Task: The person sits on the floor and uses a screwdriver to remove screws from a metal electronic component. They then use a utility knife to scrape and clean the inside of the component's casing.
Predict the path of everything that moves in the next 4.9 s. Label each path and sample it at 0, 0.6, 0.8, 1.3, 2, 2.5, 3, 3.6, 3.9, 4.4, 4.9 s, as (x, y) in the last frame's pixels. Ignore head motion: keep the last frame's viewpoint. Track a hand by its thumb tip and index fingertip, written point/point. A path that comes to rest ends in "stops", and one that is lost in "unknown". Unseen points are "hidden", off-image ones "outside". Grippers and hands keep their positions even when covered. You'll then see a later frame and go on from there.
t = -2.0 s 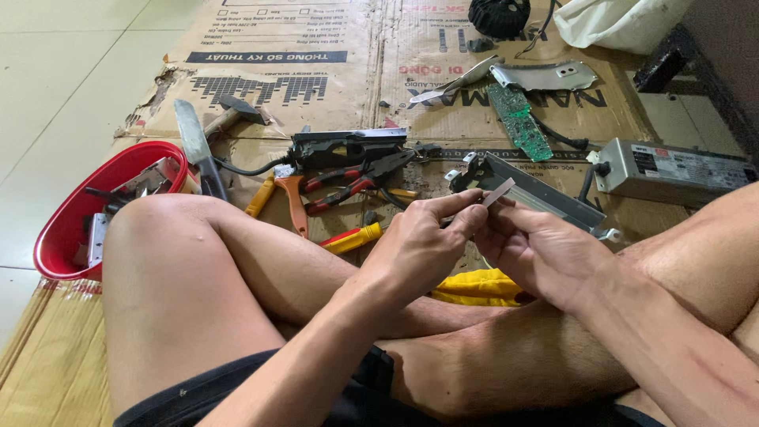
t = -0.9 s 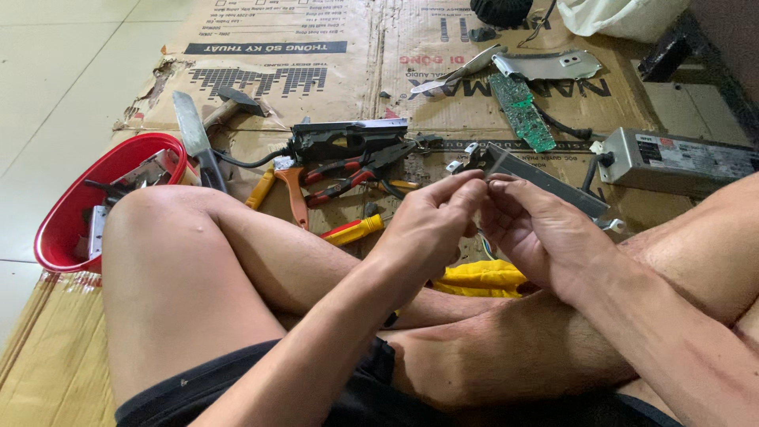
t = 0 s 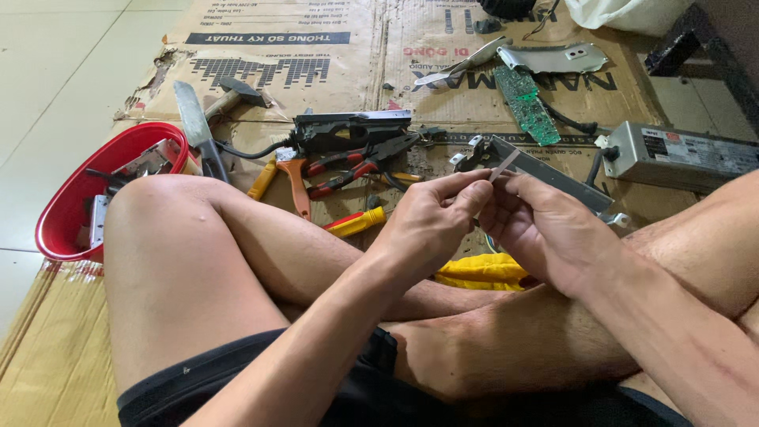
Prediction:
yellow utility knife: (489, 181) (489, 182) (493, 183) (490, 182) (494, 186) (489, 183) (492, 185) (489, 188) (486, 190) (486, 193) (460, 190)
left hand: (484, 183)/(493, 171) (484, 188)/(493, 174) (489, 190)/(494, 173) (490, 186)/(500, 176) (487, 191)/(495, 175) (484, 188)/(494, 177) (483, 191)/(489, 179) (482, 195)/(490, 183) (477, 201)/(487, 189) (481, 204)/(491, 192) (462, 197)/(473, 208)
right hand: (496, 184)/(485, 166) (501, 187)/(486, 170) (500, 186)/(487, 167) (498, 187)/(486, 173) (503, 184)/(494, 170) (500, 187)/(488, 175) (504, 187)/(496, 174) (500, 188)/(491, 177) (491, 192)/(485, 185) (493, 194)/(489, 187) (494, 203)/(484, 195)

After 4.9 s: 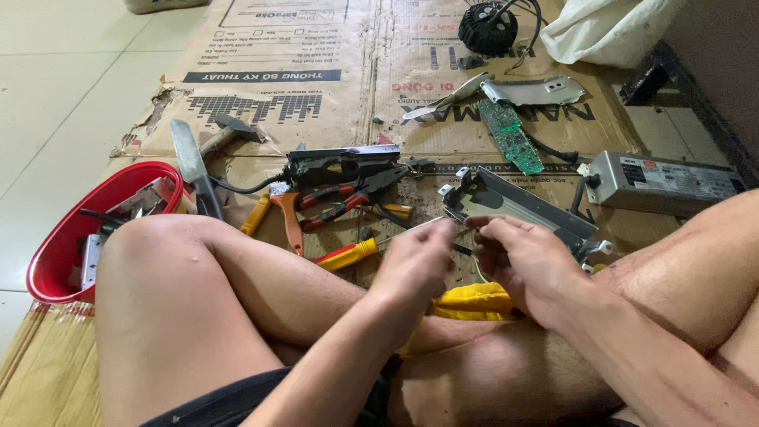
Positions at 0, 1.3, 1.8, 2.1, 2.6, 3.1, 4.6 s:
yellow utility knife: (448, 221) (401, 240) (401, 240) (407, 218) (390, 205) (319, 176) (279, 205)
open metal casing: (522, 210) (522, 210) (522, 210) (522, 210) (492, 225) (484, 229) (486, 231)
left hand: (449, 228)/(462, 237) (277, 176)/(308, 188) (258, 157)/(257, 158) (426, 252)/(402, 244) (393, 228)/(379, 220) (309, 202)/(306, 186) (410, 238)/(409, 210)
right hand: (482, 232)/(471, 223) (439, 236)/(434, 255) (427, 249)/(433, 262) (477, 214)/(492, 201) (471, 238)/(507, 180) (477, 262)/(494, 195) (464, 270)/(483, 198)

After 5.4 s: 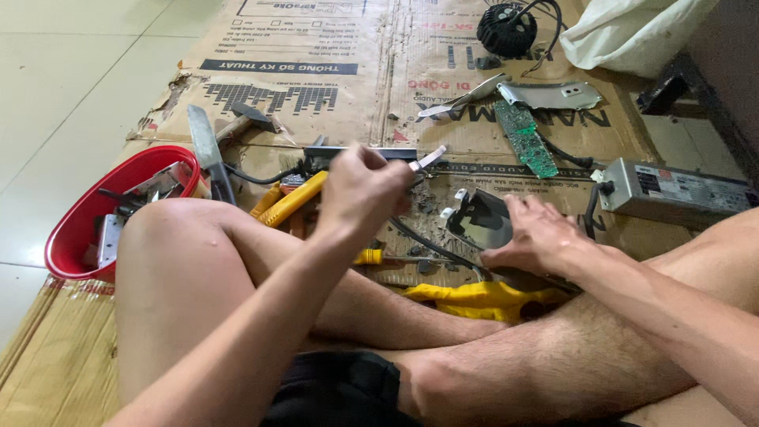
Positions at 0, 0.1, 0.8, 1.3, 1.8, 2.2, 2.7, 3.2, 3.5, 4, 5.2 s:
open metal casing: (504, 229) (502, 231) (492, 236) (485, 236) (500, 202) (532, 212) (532, 212) (532, 212) (471, 232) (457, 237) (467, 237)
black power module with cables: (344, 158) (344, 158) (344, 158) (344, 158) (344, 158) (358, 158) (371, 149) (388, 150) stops
small orange-handled screwdriver: (420, 161) (423, 188) hidden hidden (410, 207) (391, 170) (396, 198) (401, 208) (423, 213) (437, 256) hidden
left hand: (411, 175)/(401, 181) (424, 202)/(422, 207) (459, 250)/(451, 252) (466, 259)/(454, 260) (404, 227)/(401, 221) (392, 196)/(387, 183) (393, 223)/(390, 214) (399, 224)/(393, 216) (414, 226)/(420, 225) (417, 254)/(416, 258) (440, 242)/(435, 242)
right hand: (483, 263)/(509, 205) (483, 266)/(504, 201) (483, 247)/(489, 199) (513, 243)/(487, 210) (471, 224)/(496, 192) (477, 230)/(482, 226) (548, 79)/(544, 83) (473, 195)/(551, 171) (474, 281)/(486, 210) (433, 271)/(460, 208) (463, 267)/(462, 213)

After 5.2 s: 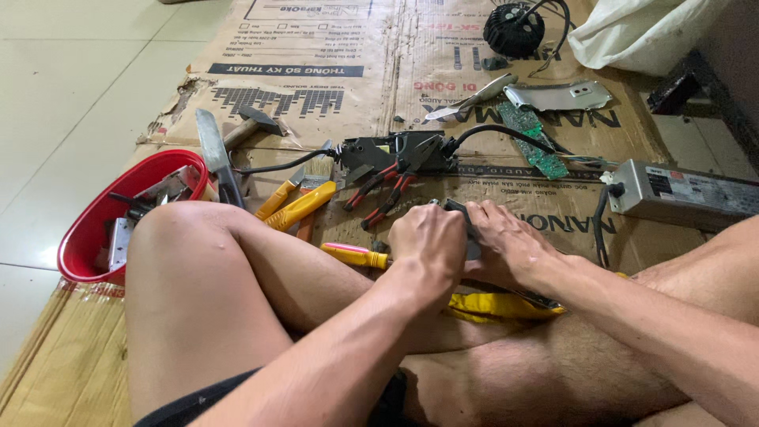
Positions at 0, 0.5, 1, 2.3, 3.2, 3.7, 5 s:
open metal casing: (472, 241) (470, 239) (470, 239) (464, 229) (493, 226) (516, 215) (486, 219)
red and black pliers: (395, 176) (395, 176) (395, 176) (395, 176) (401, 173) (406, 189) (378, 219)
small orange-handled screwdriver: hidden (443, 255) (443, 253) hidden (397, 228) stops
left hand: (445, 244)/(441, 244) (425, 225)/(433, 232) (431, 239)/(438, 247) (386, 238)/(391, 220) (396, 215)/(370, 188) (396, 200)/(372, 210) (380, 241)/(364, 242)
right hand: (469, 270)/(468, 216) (436, 272)/(466, 209) (445, 266)/(468, 206) (465, 263)/(493, 196) (466, 276)/(491, 191) (493, 255)/(515, 179) (497, 256)/(476, 168)

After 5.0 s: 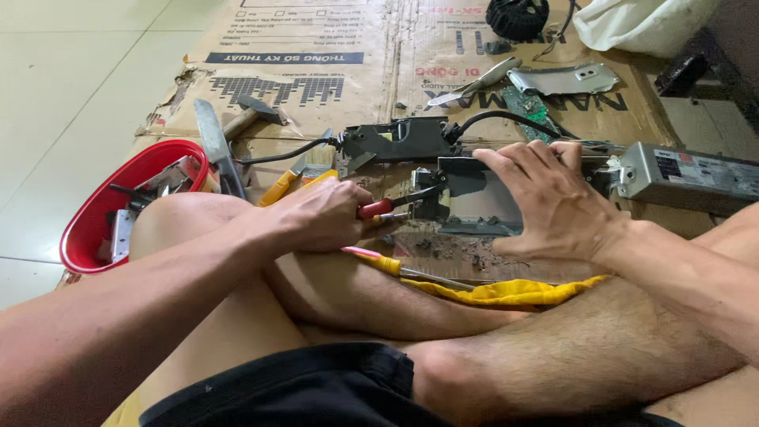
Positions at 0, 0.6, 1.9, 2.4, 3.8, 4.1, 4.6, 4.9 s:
open metal casing: (498, 196) (539, 171) (521, 177) (518, 177) (537, 151) (529, 155) (573, 128) (618, 99)
red and black pliers: (382, 206) (377, 187) (444, 207) (441, 202) (488, 230) (477, 234) (474, 220) (472, 216)
left hand: (384, 229)/(368, 230) (357, 208)/(348, 215) (421, 232)/(423, 241) (417, 228)/(413, 234) (461, 251)/(462, 246) (440, 249)/(445, 246) (445, 246)/(450, 256) (453, 241)/(460, 247)
right hand: (503, 242)/(481, 152) (496, 205)/(570, 142) (530, 140)/(556, 179) (526, 138)/(554, 178) (567, 131)/(572, 145) (548, 138)/(556, 149) (602, 112)/(614, 123) (626, 121)/(653, 114)

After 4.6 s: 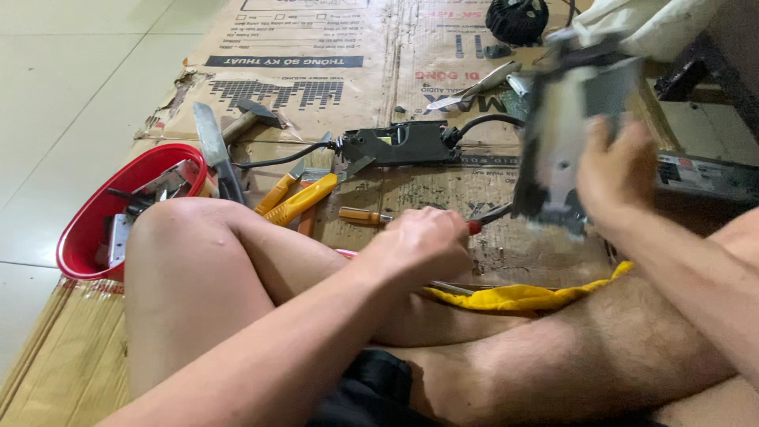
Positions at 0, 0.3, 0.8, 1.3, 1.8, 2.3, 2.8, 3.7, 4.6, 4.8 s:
open metal casing: (573, 133) (618, 104) (610, 115) (577, 148) (594, 154) (536, 180) (547, 185) (486, 226) (481, 221) (481, 221)
red and black pliers: (474, 225) (472, 222) (494, 214) (475, 224) (441, 220) (388, 206) (395, 183) stops
small orange-handled screwdriver: (370, 217) (370, 217) (370, 217) (370, 217) (370, 217) (370, 217) (370, 217) (409, 207) (458, 254) (458, 254)
left hand: (445, 251)/(450, 262) (453, 247)/(460, 252) (494, 241)/(479, 253) (451, 251)/(447, 251) (416, 245)/(422, 244) (383, 233)/(367, 203) (383, 221)/(379, 198) (376, 228)/(381, 213) (433, 250)/(442, 251) (436, 248)/(445, 247)
right hand: (602, 117)/(614, 128) (626, 126)/(653, 118) (638, 119)/(623, 136) (610, 146)/(593, 150) (595, 147)/(610, 158) (533, 170)/(526, 185) (529, 184)/(554, 190) (490, 240)/(516, 214) (514, 239)/(513, 185) (510, 245)/(512, 192)

